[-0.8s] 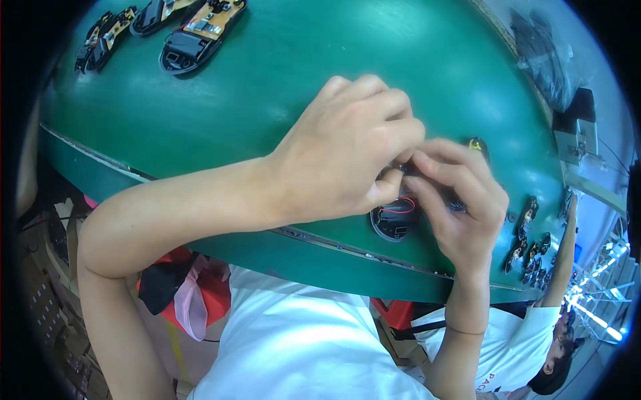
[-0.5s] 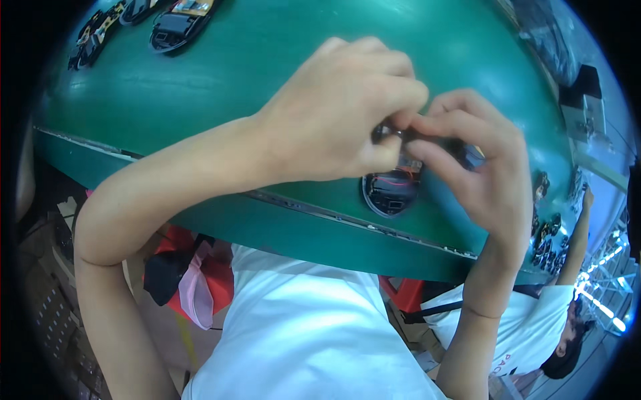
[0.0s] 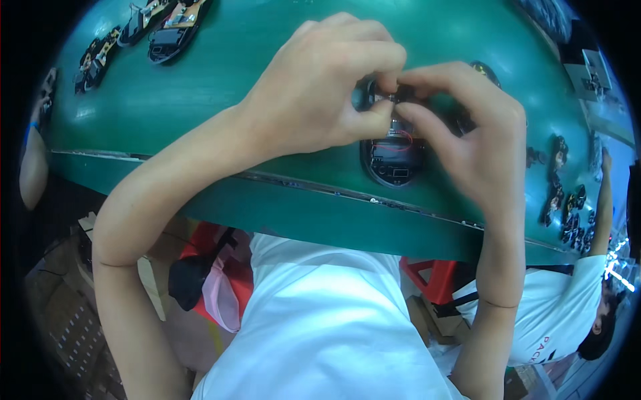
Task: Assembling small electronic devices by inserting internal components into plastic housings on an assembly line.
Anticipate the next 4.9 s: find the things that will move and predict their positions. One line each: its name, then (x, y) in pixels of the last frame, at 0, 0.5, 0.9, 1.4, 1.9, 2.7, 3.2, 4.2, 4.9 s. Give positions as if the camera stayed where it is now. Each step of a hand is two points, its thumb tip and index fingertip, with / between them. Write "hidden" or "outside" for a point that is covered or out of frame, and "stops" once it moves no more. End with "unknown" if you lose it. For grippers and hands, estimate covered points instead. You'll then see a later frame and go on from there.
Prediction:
black mouse base with circuit board: (177, 28) (177, 28) (177, 28) (177, 28) (177, 28) (280, 30) (338, 40) (337, 79) (355, 98)
small black scroll wheel: (403, 94) (406, 98) (406, 103) hidden hidden (422, 116) (422, 116) (422, 116) hidden
small black scroll wheel: hidden hidden hidden hidden hidden hidden hidden (392, 38) (359, 37)
bunch of black scroll wheels: (536, 157) (536, 157) (536, 157) (536, 157) (536, 157) (533, 163) (530, 154) (431, 48) hidden
left hand: (370, 103)/(370, 86) (379, 105)/(386, 83) (369, 104)/(373, 89) (366, 121)/(370, 94) (336, 127)/(356, 86) (263, 100)/(294, 53) (314, 67)/(337, 27) (324, 52)/(325, 32) (339, 60)/(342, 38)
right hand: (412, 108)/(413, 83) (421, 113)/(424, 92) (416, 118)/(416, 93) (396, 132)/(408, 111) (432, 128)/(442, 97) (500, 142)/(550, 116) (514, 132)/(523, 128) (397, 61)/(399, 35) (379, 63)/(377, 34)

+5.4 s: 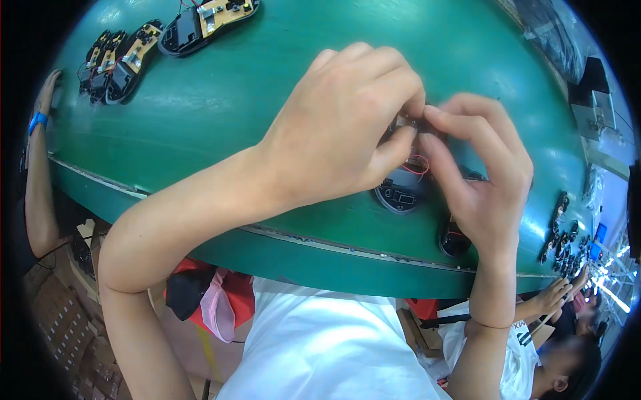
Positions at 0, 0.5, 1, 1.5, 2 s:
black mouse base with circuit board: (404, 166) (400, 172) (405, 162) (420, 164) (420, 164)
black mouse base with circuit board: (208, 22) (208, 22) (208, 22) (229, 31) (356, 108)
small black scroll wheel: (423, 124) (419, 130) (431, 136) stops
left hand: (393, 128)/(401, 110) (392, 126)/(402, 110) (396, 138)/(413, 113) (257, 31)/(238, 2) (354, 105)/(342, 60)
right hand: (433, 137)/(438, 114) (430, 141)/(433, 126) (481, 130)/(489, 95) (463, 131)/(482, 95) (480, 128)/(482, 108)

